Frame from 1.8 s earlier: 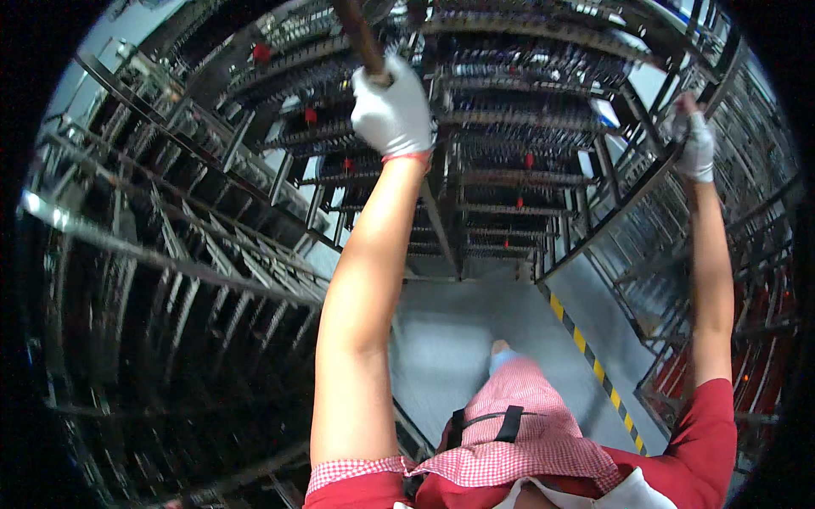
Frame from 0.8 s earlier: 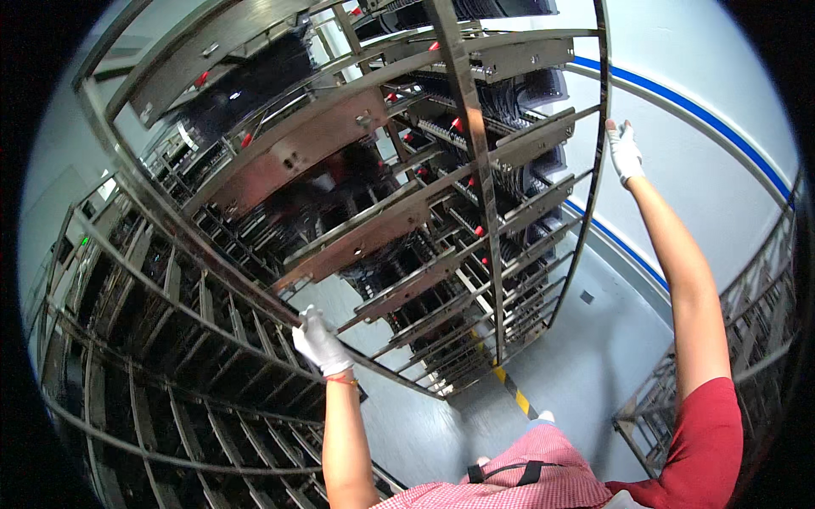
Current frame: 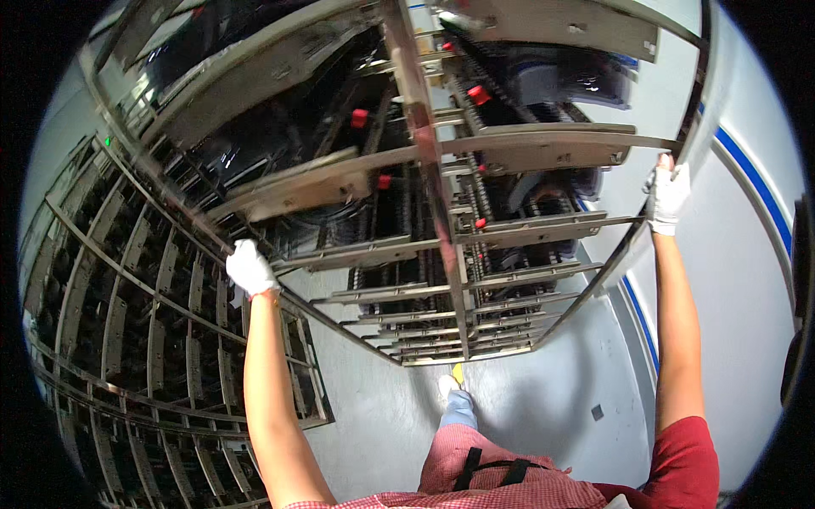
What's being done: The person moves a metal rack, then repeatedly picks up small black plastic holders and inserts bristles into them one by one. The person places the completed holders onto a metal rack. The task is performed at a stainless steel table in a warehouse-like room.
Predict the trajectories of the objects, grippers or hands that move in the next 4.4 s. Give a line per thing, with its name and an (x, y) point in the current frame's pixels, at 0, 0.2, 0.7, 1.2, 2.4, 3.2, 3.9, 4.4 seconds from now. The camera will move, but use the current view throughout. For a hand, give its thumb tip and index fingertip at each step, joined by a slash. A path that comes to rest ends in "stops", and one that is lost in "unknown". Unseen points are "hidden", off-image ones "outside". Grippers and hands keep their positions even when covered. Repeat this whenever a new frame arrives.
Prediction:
tall metal rack loaded with dark sheets: (433, 191) (418, 212) (416, 212) (426, 205) (437, 188) (479, 195) (430, 261) (424, 274)
left hand: (244, 244)/(252, 247) (265, 241)/(267, 244) (270, 232)/(267, 240) (256, 240)/(257, 250) (234, 263)/(241, 276) (218, 255)/(201, 269) (264, 250)/(230, 249) (270, 239)/(258, 239)
right hand: (661, 152)/(664, 172) (676, 153)/(675, 165) (670, 145)/(671, 147) (654, 151)/(657, 154) (653, 158)/(654, 156) (634, 145)/(646, 143) (678, 175)/(690, 183) (703, 218)/(717, 220)

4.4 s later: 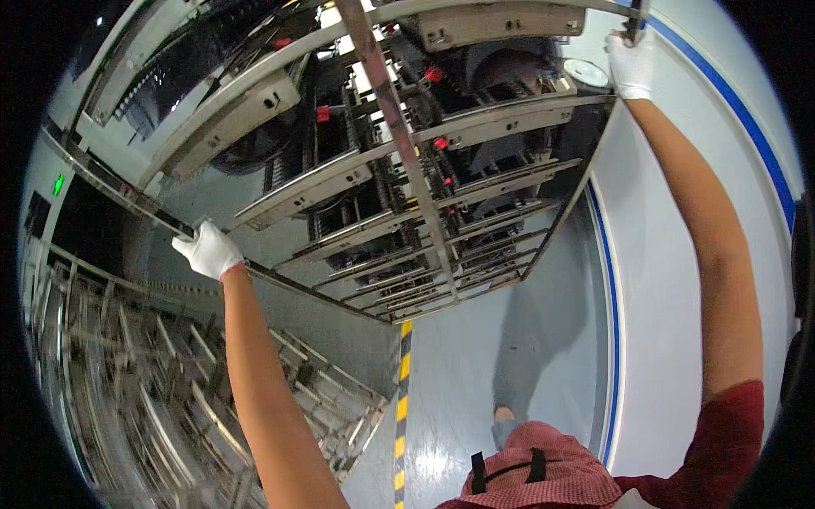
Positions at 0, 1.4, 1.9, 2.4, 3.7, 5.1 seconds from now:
tall metal rack loaded with dark sheets: (388, 153) (415, 104) (413, 110) (386, 104) (411, 108) (460, 84)
left hand: (208, 217)/(195, 224) (264, 185)/(264, 177) (262, 174)/(225, 172) (237, 181)/(221, 173) (265, 148)/(258, 145) (343, 77)/(341, 74)
right hand: (615, 31)/(628, 31) (649, 88)/(652, 93) (674, 120)/(674, 122) (659, 131)/(664, 147) (671, 140)/(665, 155) (657, 144)/(659, 152)

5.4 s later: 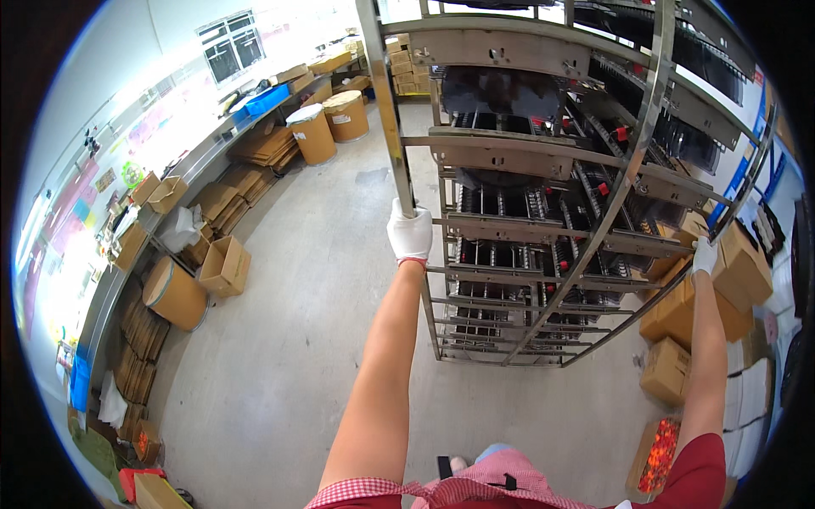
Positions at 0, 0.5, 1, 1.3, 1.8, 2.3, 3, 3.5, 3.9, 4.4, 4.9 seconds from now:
tall metal rack loaded with dark sheets: (554, 197) (563, 183) (584, 193) (593, 200) (594, 200) (613, 210) (619, 216) (626, 226) (615, 243) (632, 254) (654, 271)
left hand: (414, 206)/(412, 202) (434, 182)/(434, 178) (451, 163)/(452, 158) (457, 161)/(459, 157) (461, 152)/(460, 148) (482, 143)/(482, 141) (484, 134)/(486, 131) (494, 137)/(496, 134) (498, 131)/(501, 130) (530, 145)/(532, 148) (553, 151)/(554, 156)
right hand: (704, 232)/(703, 233) (703, 241)/(702, 243) (714, 254)/(714, 262) (719, 274)/(718, 280) (718, 305)/(716, 310) (715, 343)/(713, 348) (681, 391)/(684, 392) (666, 413)/(665, 421) (655, 418)/(648, 416) (669, 428)/(658, 423) (648, 441)/(643, 447)

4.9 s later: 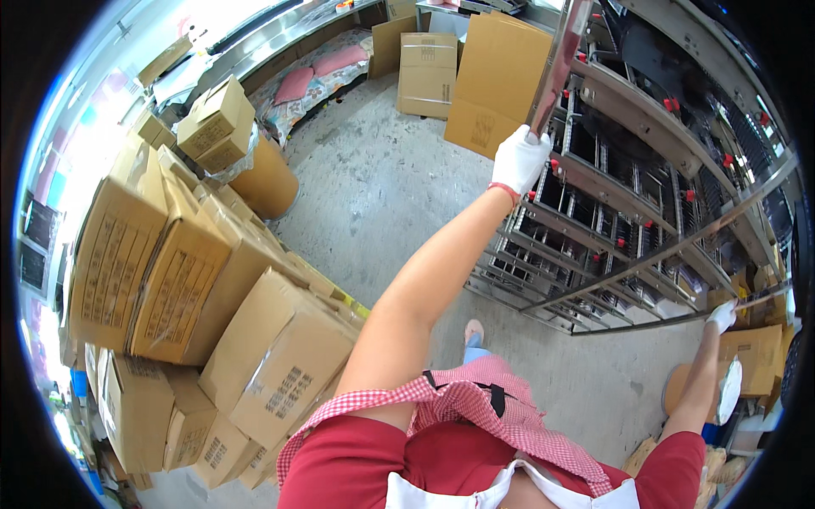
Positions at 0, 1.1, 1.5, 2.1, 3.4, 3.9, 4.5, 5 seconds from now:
tall metal rack loaded with dark sheets: (637, 197) (587, 148) (587, 148) (587, 148) (636, 125) (635, 127) (550, 141) (579, 69)
left hand: (544, 137)/(535, 145) (323, 128)/(329, 129) (353, 76)/(356, 78) (476, 64)/(482, 69) (576, 38)/(571, 41) (590, 58)/(596, 55) (600, 46)/(597, 57) (530, 27)/(523, 31)
right hand: (730, 298)/(722, 304) (239, 115)/(235, 118) (301, 22)/(296, 34) outside (574, 209)/(554, 219) (451, 185)/(446, 196) (432, 146)/(429, 169) (345, 141)/(350, 157)

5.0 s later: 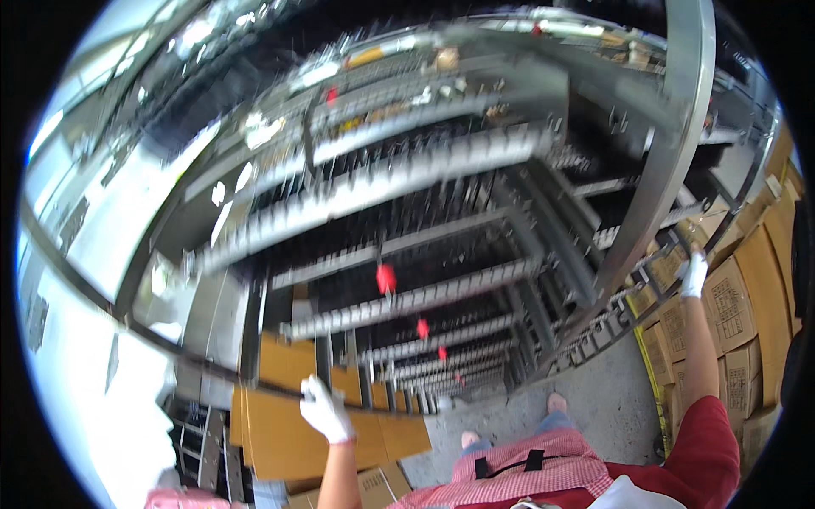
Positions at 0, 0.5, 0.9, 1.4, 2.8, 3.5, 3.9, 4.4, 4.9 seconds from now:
tall metal rack loaded with dark sheets: (433, 229) (475, 192) (464, 164) (482, 194) (482, 194) (482, 194) hidden hidden hidden
red clip: outside outside outside outside (491, 386) outside hidden hidden hidden
left hand: (312, 372)/(324, 386) (294, 363)/(308, 376) (292, 359)/(304, 368) (379, 382)/(312, 375) (553, 505)/(546, 508) unknown
right hand: (695, 241)/(689, 250) (675, 240)/(668, 254) (682, 283)/(678, 284) unknown

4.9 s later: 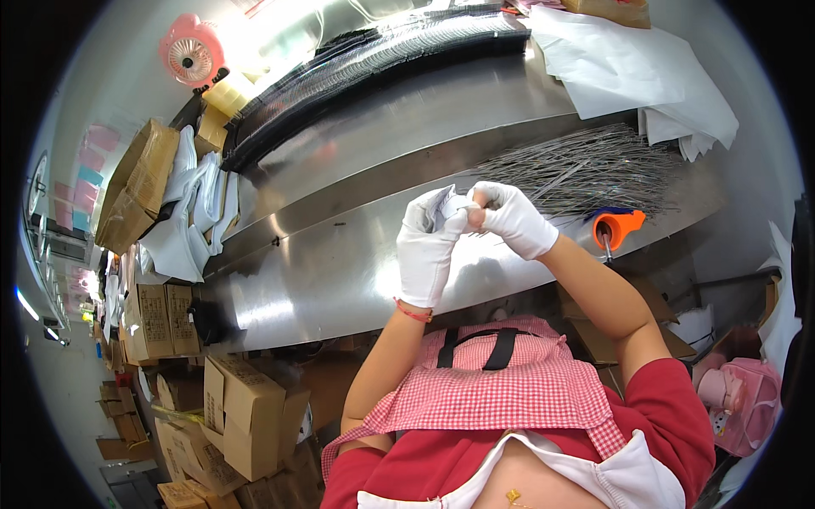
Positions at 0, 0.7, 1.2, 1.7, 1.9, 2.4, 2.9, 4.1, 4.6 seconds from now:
white printed paper slip: (453, 207) (399, 198) (422, 191) (410, 130) (364, 165) (181, 178) (213, 175) (234, 69) (237, 78)
flat teal paperweight: hidden hidden hidden hidden hidden (282, 74) (282, 74) (265, 40) (268, 79)
left hand: (463, 213)/(445, 190) (450, 239)/(424, 195) (426, 210)/(415, 191) (424, 234)/(410, 221) (390, 202)/(372, 174) (264, 179)/(273, 164) (250, 182)/(249, 183) (270, 71)/(272, 69) (266, 84)/(264, 77)
right hand: (462, 216)/(471, 215) (427, 174)/(442, 196) (448, 176)/(462, 197) (463, 142)/(470, 160) (401, 203)/(414, 188) (319, 132)/(324, 139) (292, 74)/(302, 75) (283, 34)/(283, 33) (274, 78)/(277, 72)

